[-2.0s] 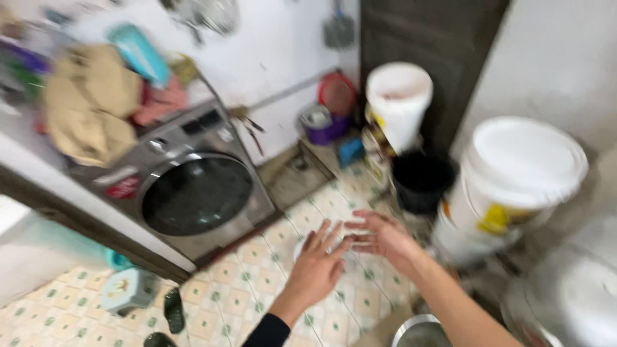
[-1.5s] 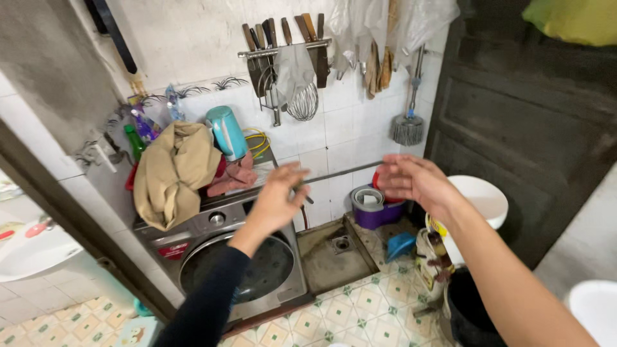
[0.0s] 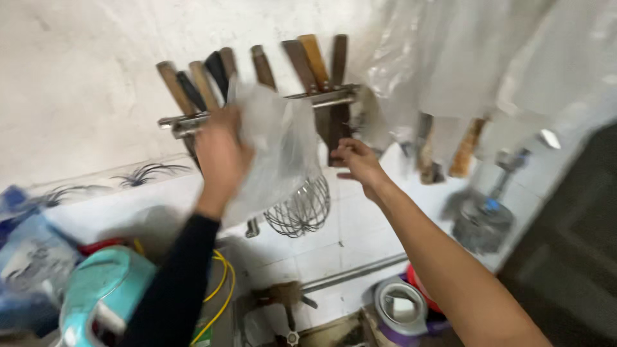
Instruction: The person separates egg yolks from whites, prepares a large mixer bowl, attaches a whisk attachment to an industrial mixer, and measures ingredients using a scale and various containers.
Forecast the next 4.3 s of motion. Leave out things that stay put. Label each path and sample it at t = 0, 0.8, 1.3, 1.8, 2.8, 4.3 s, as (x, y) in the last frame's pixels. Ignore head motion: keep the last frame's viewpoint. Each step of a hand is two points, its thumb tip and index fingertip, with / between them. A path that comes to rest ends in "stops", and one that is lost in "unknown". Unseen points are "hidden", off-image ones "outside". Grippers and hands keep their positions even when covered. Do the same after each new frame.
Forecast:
wire whisk attachment: (297, 202) (297, 202) (292, 194) (300, 190) outside hidden
clear plastic bag: (275, 147) (319, 103) (314, 99) (314, 99) hidden hidden
left hand: (240, 139)/(240, 112) (309, 36)/(294, 9) (285, 152)/(264, 149) (289, 148)/(270, 159) outside unknown
right hand: (343, 150)/(343, 143) (340, 168)/(346, 172) (348, 182)/(352, 181) (363, 199)/(360, 200) outside unknown

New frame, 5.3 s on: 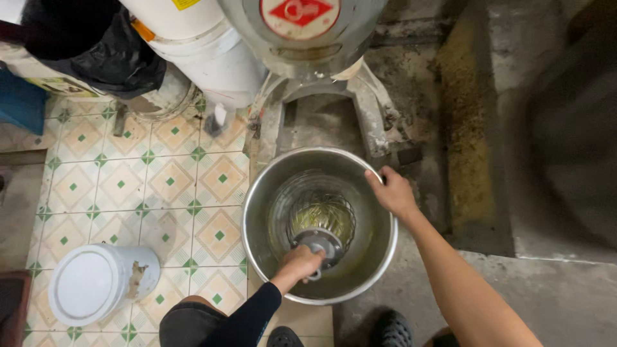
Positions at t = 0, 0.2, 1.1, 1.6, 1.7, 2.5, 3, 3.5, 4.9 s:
wire whisk attachment: (320, 231) (322, 233) (314, 133) stops
steel mixer bowl: (319, 227) (319, 227) (320, 207) (320, 155) (318, 156) (313, 117) stops
left hand: (324, 252)/(312, 267) (328, 260)/(313, 260) (257, 199)/(249, 209) (248, 135)/(243, 140) (241, 123)/(234, 124) (242, 81)/(237, 88) (245, 83)/(239, 88) (246, 86)/(239, 92) (244, 79)/(239, 78)
right hand: (368, 174)/(381, 181) (367, 175)/(376, 184) (383, 184)/(388, 198) (408, 125)/(399, 140) (406, 117)/(397, 131) (413, 72)/(400, 86) (412, 84)/(397, 93) (397, 96)/(388, 111) (387, 87)/(392, 98)

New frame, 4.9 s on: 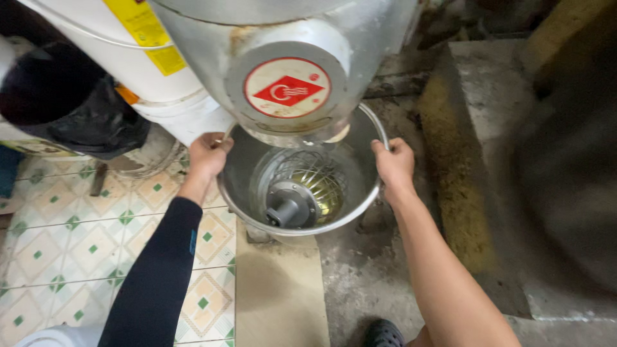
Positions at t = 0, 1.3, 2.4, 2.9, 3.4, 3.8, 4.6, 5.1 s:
wire whisk attachment: (301, 193) (301, 193) (301, 193) (301, 193) (305, 182) (316, 174) (326, 168) (328, 169)
steel mixer bowl: (302, 175) (304, 177) (302, 178) (292, 184) (302, 182) stops
left hand: (231, 138)/(226, 137) (233, 159)/(232, 162) (238, 168)/(230, 175) (270, 177)/(257, 167) (308, 208)/(300, 187) (323, 145)/(311, 170) (304, 162)/(305, 157) (309, 164)/(312, 161)
right hand: (376, 142)/(381, 153) (391, 131)/(387, 143) (392, 144)/(394, 162) (376, 179)/(398, 161) (344, 185)/(344, 175) (333, 160)/(343, 144) (351, 143)/(345, 134) (347, 133)/(340, 128)

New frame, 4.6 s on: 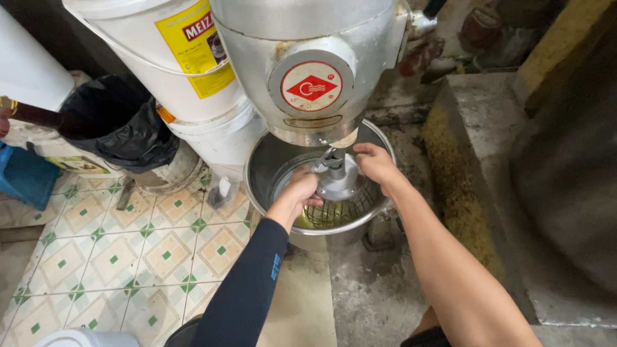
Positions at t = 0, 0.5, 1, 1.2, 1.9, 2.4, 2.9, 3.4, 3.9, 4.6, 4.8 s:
wire whisk attachment: (337, 183) (339, 184) (338, 181) (335, 177) (357, 186) stops
mixer bowl-lift crank handle: hidden hidden hidden hidden hidden hidden hidden (376, 18) (365, 101) (360, 89) (358, 104)
left hand: (318, 176)/(319, 173) (322, 177)/(325, 176) (317, 164)/(322, 164) (312, 157)/(318, 158) (302, 174)/(302, 157) (327, 173)/(332, 166) outside outside outside outside outside
right hand: (360, 160)/(355, 152) (357, 150)/(351, 147) (362, 139)/(355, 135) (365, 144)/(359, 137) (360, 182)/(376, 162) (361, 183)/(367, 172) outside (391, 1)/outside (361, 97)/(371, 100) (363, 87)/(374, 85) (357, 102)/(366, 99)

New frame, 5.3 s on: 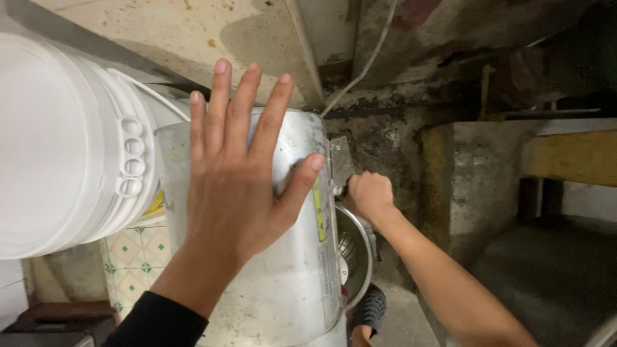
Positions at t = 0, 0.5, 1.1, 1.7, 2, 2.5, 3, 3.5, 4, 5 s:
mixer bowl-lift crank handle: (345, 193) (344, 187) (338, 154) (341, 158) (339, 166) (342, 190) (340, 150) (344, 178) (343, 191) hidden
left hand: (320, 157)/(283, 81) (320, 159)/(282, 84) (322, 162)/(285, 83) (320, 161)/(283, 81) (320, 158)/(281, 79) (317, 161)/(283, 79) (325, 163)/(285, 79) (323, 163)/(289, 79) (323, 168)/(282, 82) (327, 213)/(310, 152)
right hand: (349, 196)/(357, 189) (345, 200)/(361, 188) (352, 154)/(356, 153) (350, 154)/(354, 156) (352, 171)/(359, 167) (343, 198)/(360, 194) (345, 157)/(353, 150) (349, 175)/(357, 172) (349, 196)/(357, 189) (382, 317)/(401, 318)

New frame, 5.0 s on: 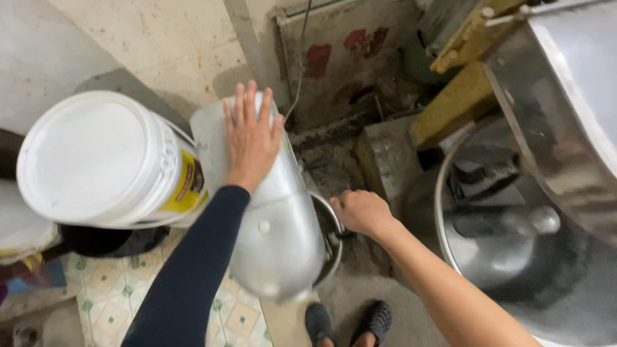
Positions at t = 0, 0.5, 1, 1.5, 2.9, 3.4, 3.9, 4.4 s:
left hand: (282, 117)/(268, 89) (302, 208)/(274, 180) (305, 211)/(275, 182) (560, 281)/(561, 245) unknown
right hand: (332, 198)/(347, 207) (336, 235)/(349, 244) (355, 243)/(364, 224) outside unknown

